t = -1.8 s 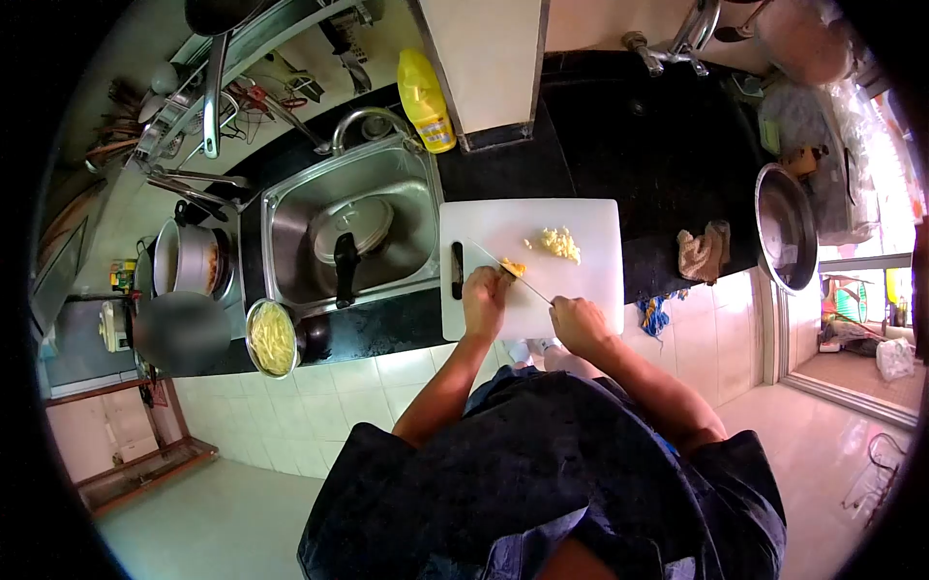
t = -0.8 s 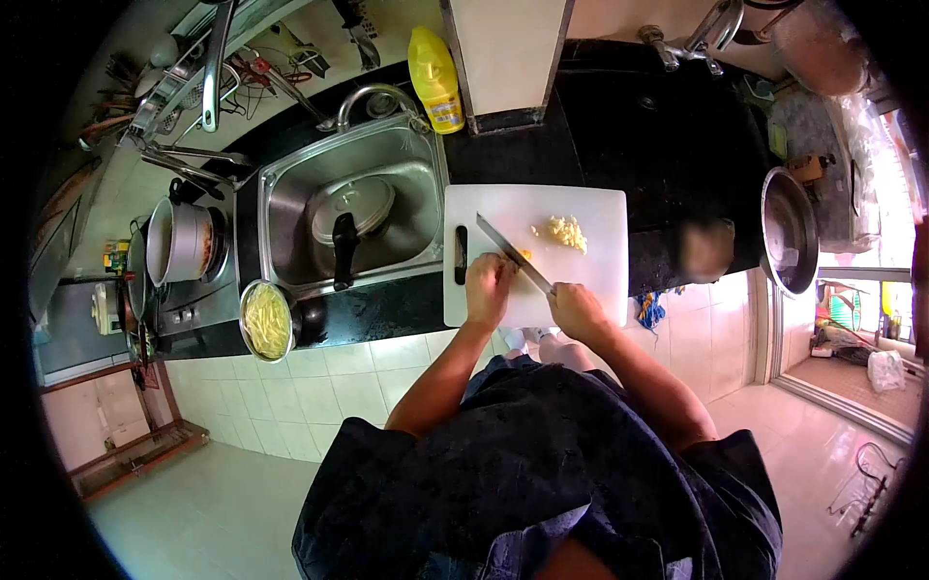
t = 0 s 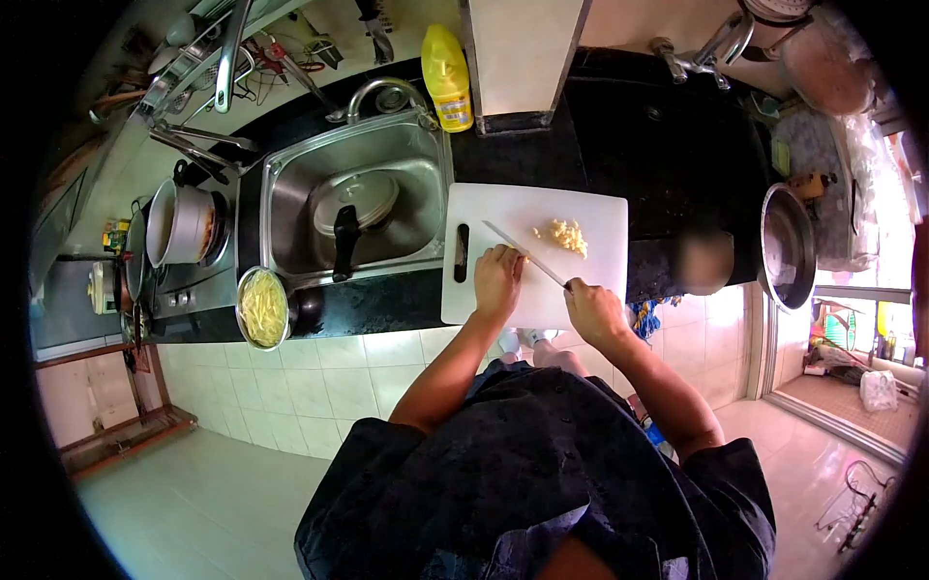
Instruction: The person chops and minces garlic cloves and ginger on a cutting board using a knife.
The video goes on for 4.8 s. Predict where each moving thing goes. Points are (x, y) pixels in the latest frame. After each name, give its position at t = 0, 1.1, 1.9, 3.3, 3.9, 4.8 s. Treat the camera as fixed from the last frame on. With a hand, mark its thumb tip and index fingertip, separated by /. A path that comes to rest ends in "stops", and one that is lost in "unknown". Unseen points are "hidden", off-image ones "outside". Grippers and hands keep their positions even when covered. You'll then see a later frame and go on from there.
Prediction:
steel cleaver: (528, 257) (525, 251) (523, 250) (554, 243) (555, 250) (532, 244)
left hand: (520, 258)/(520, 255) (519, 262)/(518, 258) (514, 262)/(514, 262) (528, 255)/(526, 235) (518, 241)/(506, 226) (518, 236)/(511, 236)

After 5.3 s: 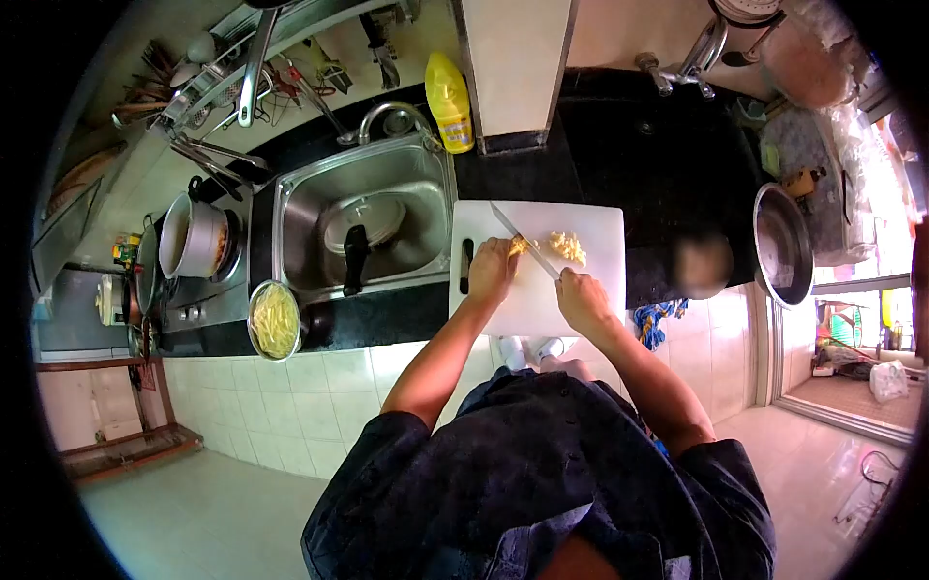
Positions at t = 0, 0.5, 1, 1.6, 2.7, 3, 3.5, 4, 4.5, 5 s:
steel cleaver: (528, 244) (524, 250) (512, 244) (516, 242) (510, 250) (505, 247) (527, 226) (519, 231) (503, 250) (529, 231)
left hand: (514, 250)/(510, 247) (514, 249)/(510, 250) (512, 251)/(507, 253) (505, 260)/(501, 261) (503, 257)/(500, 260) (500, 263)/(500, 260) (498, 262)/(495, 262) (500, 258)/(499, 255) (512, 287)/(503, 286) (511, 279)/(502, 274)
right hand: (562, 283)/(566, 287) (558, 288)/(562, 294) (546, 281)/(549, 285) (550, 280)/(558, 284) (547, 287)/(551, 293) (543, 283)/(548, 286) (557, 263)/(566, 268) (551, 272)/(559, 277) (540, 282)/(548, 288) (553, 269)/(561, 276)

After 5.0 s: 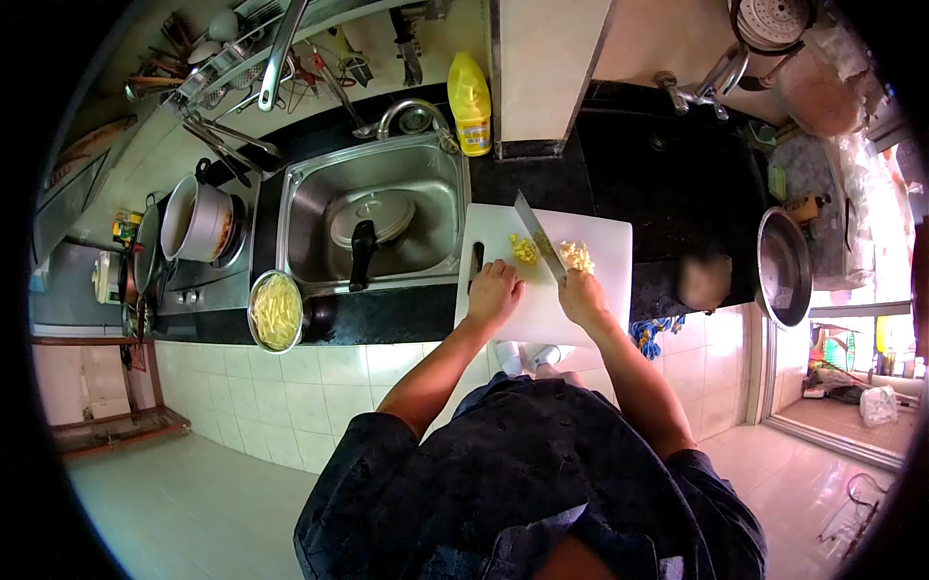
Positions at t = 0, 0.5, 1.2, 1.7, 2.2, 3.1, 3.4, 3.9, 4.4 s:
steel cleaver: (541, 239) (548, 236) (554, 276) (551, 288) (570, 278) (598, 283) (593, 293) (565, 265) (568, 309)
piece of ginger: hidden hidden (370, 15) outside outside outside outside outside hidden
pile of cut ginger: (524, 249) (524, 249) (524, 249) (524, 249) (527, 252) (534, 256) (546, 255) (530, 253) (530, 253)
left hand: (520, 285)/(511, 280) (516, 288)/(508, 273) (379, 19)/(360, 24) (452, 65)/(446, 69) (554, 252)/(553, 250) (528, 249)/(529, 243) (540, 254)/(541, 249) (507, 241)/(508, 232) (524, 222)/(527, 214)
right hand: (562, 278)/(570, 285) (565, 280)/(571, 287) (580, 317)/(588, 323) (594, 325)/(602, 314) (607, 301)/(609, 293) (623, 327)/(632, 334) (620, 327)/(629, 330) (591, 307)/(596, 310) (606, 342)/(612, 333)

